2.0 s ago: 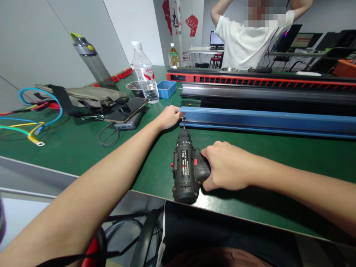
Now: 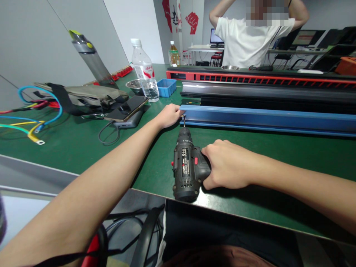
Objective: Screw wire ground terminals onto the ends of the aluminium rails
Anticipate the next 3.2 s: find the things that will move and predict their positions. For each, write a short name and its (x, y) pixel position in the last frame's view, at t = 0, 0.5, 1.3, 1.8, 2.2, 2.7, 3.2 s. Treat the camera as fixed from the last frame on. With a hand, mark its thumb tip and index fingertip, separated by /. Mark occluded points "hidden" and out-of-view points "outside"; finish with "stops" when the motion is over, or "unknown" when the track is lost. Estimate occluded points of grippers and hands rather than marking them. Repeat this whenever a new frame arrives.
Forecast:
blue aluminium rail: (267, 119) (267, 120) (268, 119) (268, 120) (269, 120) (272, 120) (288, 122)

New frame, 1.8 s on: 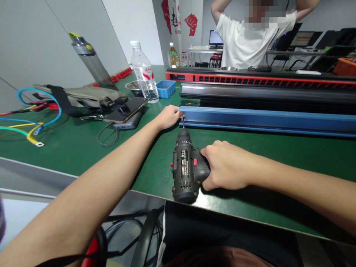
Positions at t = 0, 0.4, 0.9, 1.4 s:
blue aluminium rail: (267, 121) (268, 121) (271, 121) (286, 122)
left hand: (185, 111)/(177, 119) (184, 110)/(177, 120) (185, 111)/(177, 119) (182, 117)/(179, 121)

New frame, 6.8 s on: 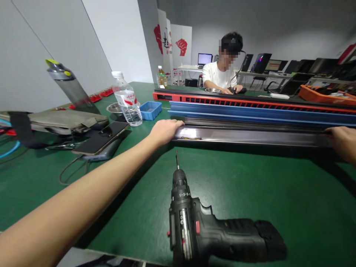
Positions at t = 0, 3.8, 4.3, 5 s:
dark silver aluminium rail: (256, 136) (250, 153) stops
black smartphone: (102, 138) (117, 132) (106, 136) (106, 136)
left hand: (177, 128)/(182, 126) (136, 140)/(122, 123) (168, 145)/(173, 143) (170, 145)/(172, 142)

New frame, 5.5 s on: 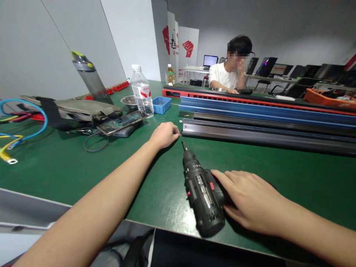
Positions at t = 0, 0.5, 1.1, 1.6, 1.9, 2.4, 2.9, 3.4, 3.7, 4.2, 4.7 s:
black cordless drill: (207, 193) (214, 181) stops
left hand: (177, 136)/(179, 137) (181, 137)/(180, 138) (173, 136)/(180, 132) (179, 136)/(181, 135) (179, 134)/(179, 135) (182, 135)/(180, 134) (184, 135)/(184, 136) (184, 136)/(185, 137) (186, 136)/(186, 137) (184, 134)/(186, 135) (174, 137)/(174, 134)
right hand: (226, 202)/(211, 177) (230, 186)/(216, 166) stops

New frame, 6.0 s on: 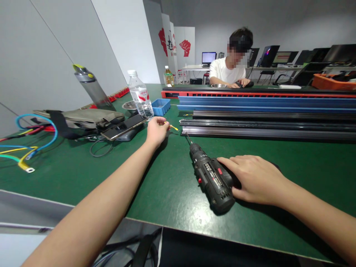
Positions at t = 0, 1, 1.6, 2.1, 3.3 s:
short yellow-green ground wire: (174, 128) (180, 132) (180, 130) (180, 129) (175, 134)
left hand: (170, 125)/(168, 122) (175, 131)/(177, 132) (176, 131)/(179, 131) (176, 132)/(179, 131) (132, 131)/(124, 126)

